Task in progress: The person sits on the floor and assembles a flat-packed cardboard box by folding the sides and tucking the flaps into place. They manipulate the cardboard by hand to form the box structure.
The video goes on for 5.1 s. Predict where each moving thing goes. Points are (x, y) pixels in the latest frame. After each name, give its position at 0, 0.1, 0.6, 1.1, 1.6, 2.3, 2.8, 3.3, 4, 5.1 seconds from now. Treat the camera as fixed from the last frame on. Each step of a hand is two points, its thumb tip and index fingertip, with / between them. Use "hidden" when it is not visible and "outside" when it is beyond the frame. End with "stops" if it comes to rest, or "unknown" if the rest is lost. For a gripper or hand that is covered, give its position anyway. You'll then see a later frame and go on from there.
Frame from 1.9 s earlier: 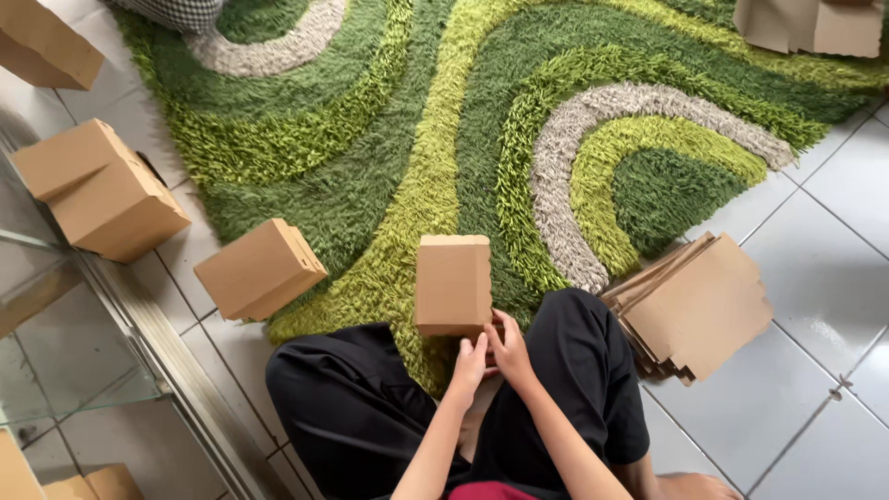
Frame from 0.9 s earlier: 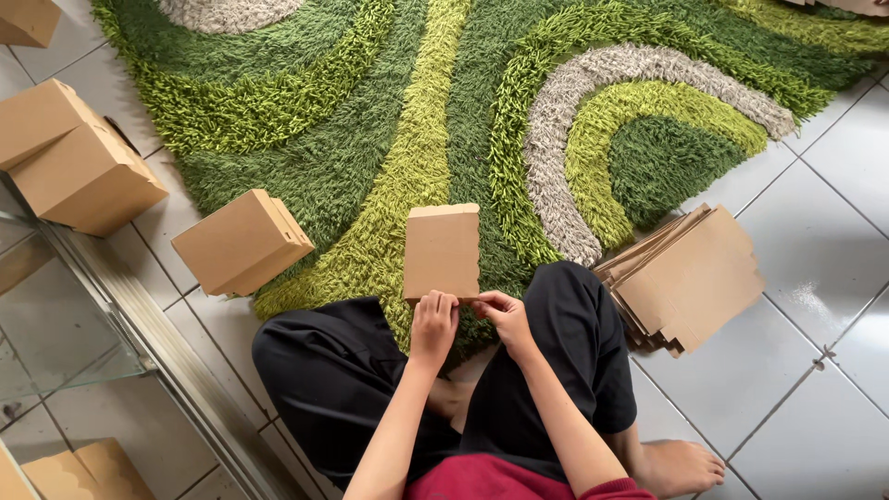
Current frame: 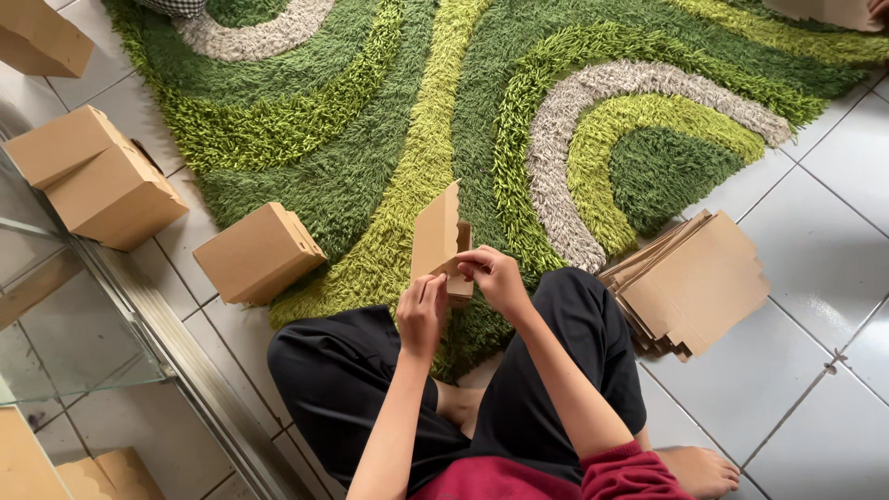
left hand: (442, 280)/(446, 277) (440, 282)/(444, 279) (442, 284)/(442, 281) (454, 282)/(452, 280) (457, 285)/(454, 284) (454, 287)/(448, 287) (453, 287)/(448, 291) (453, 291)/(448, 290) (453, 303)/(452, 297) (454, 301)/(453, 300)
right hand: (461, 263)/(456, 258) (462, 260)/(456, 256) (467, 275)/(467, 269) (469, 280)/(471, 276) (463, 284)/(464, 279) (464, 287)/(465, 281) (460, 284)/(460, 280) (459, 288)/(460, 286) stops

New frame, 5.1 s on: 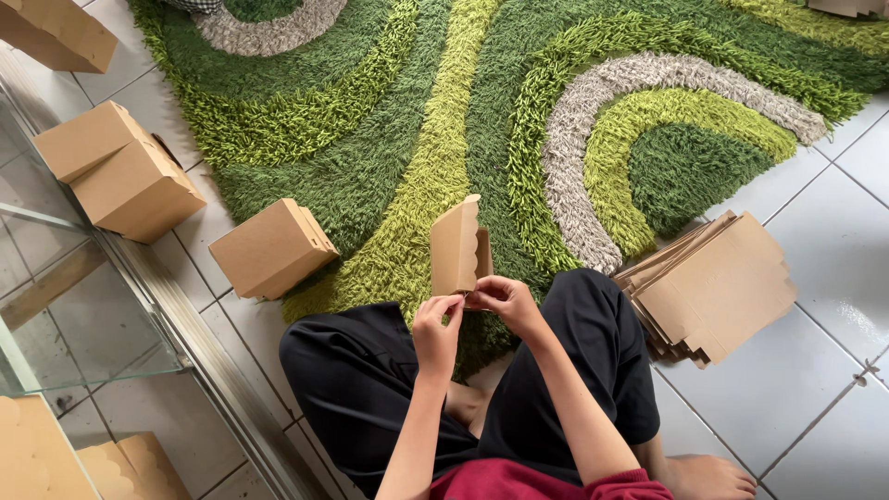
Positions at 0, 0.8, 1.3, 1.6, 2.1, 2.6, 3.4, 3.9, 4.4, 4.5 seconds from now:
left hand: (463, 302)/(462, 300) (468, 297)/(472, 299) (465, 300)/(470, 298) (463, 298)/(470, 294) (462, 294)/(466, 291) (461, 291)/(461, 292) (461, 291)/(458, 295) (460, 290)/(459, 294) (456, 284)/(454, 286) (454, 282)/(452, 284)

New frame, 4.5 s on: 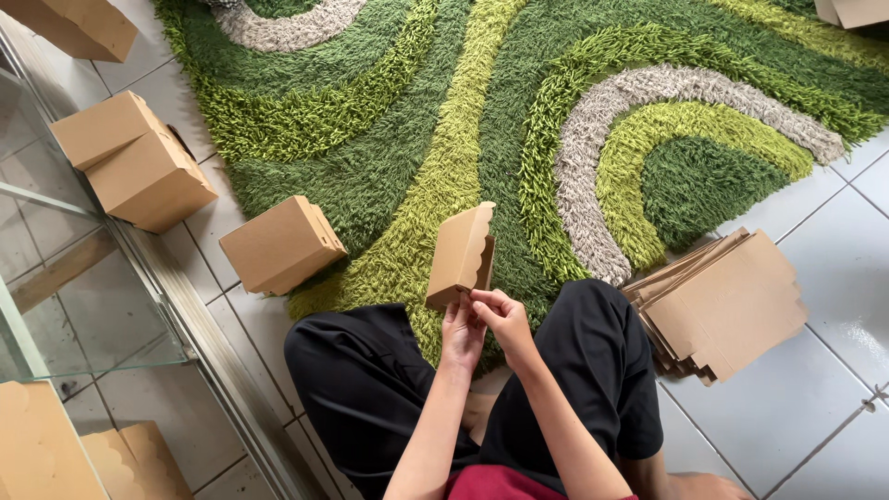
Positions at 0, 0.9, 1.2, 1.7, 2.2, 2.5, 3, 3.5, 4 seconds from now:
left hand: (464, 289)/(462, 291) (459, 295)/(465, 294) (455, 293)/(459, 292) (455, 301)/(458, 302) (420, 295)/(430, 293) (453, 304)/(465, 294) (488, 299)/(484, 297) (484, 300)/(479, 299) (472, 300)/(465, 296)
right hand: (470, 305)/(465, 291) (526, 300)/(518, 288) (527, 300)/(519, 289) (562, 262)/(546, 255) (538, 258)/(541, 245) (527, 281)/(529, 274) (506, 297)/(516, 288) (501, 297)/(498, 293) (497, 296)/(496, 294)

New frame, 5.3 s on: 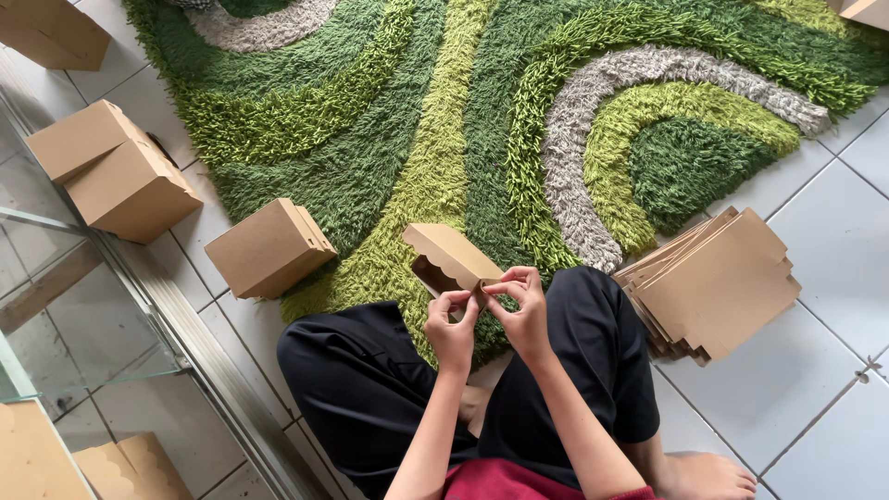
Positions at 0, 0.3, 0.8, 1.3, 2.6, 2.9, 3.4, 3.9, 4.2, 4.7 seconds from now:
left hand: (476, 298)/(469, 294) (478, 297)/(472, 292) (481, 297)/(475, 292) (482, 299)/(479, 296) (482, 302)/(480, 300) (490, 297)/(485, 295) (488, 298)/(486, 298) stops
right hand: (485, 295)/(487, 289) (488, 296)/(492, 290) (491, 296)/(496, 292) (492, 300)/(499, 296) stops

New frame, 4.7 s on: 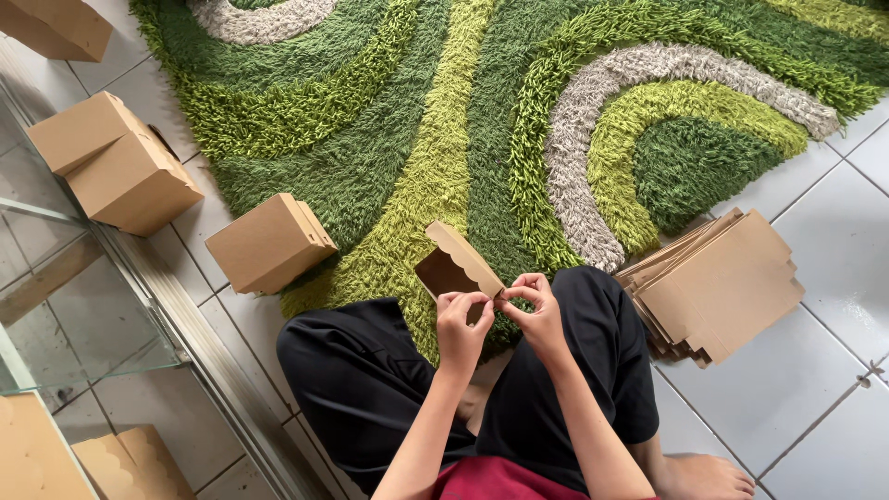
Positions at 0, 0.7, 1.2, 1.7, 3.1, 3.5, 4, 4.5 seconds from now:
left hand: (490, 303)/(488, 303) (485, 299)/(481, 298) (484, 298)/(480, 295) (484, 293)/(481, 291) (481, 284)/(488, 279) (485, 282)/(490, 283) (486, 291)/(485, 290) (486, 285)/(483, 282)

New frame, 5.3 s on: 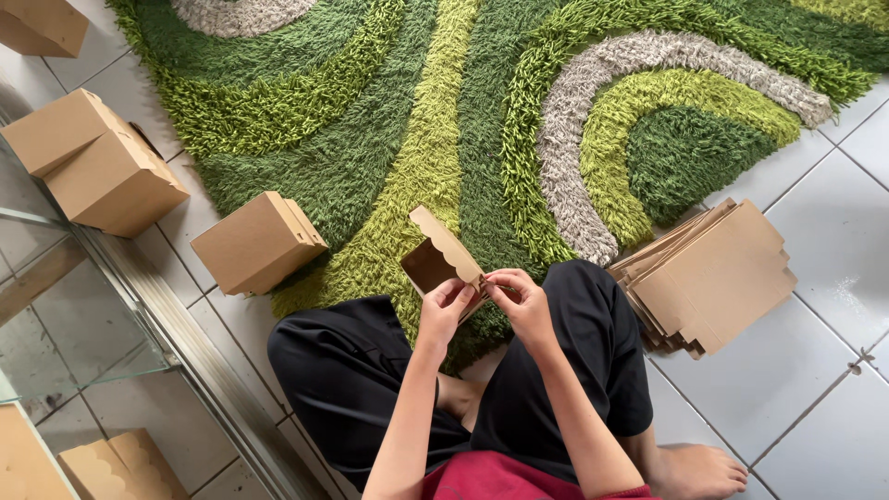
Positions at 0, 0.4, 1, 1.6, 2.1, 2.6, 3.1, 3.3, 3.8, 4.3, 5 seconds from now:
left hand: (478, 282)/(479, 280) (471, 290)/(468, 286) (467, 289)/(464, 292) (471, 289)/(468, 288) (466, 292)/(462, 291) (467, 288)/(465, 284) (468, 286)/(468, 285) (468, 284)/(468, 281) (470, 287)/(471, 283) (455, 275)/(463, 275) (479, 284)/(473, 283)

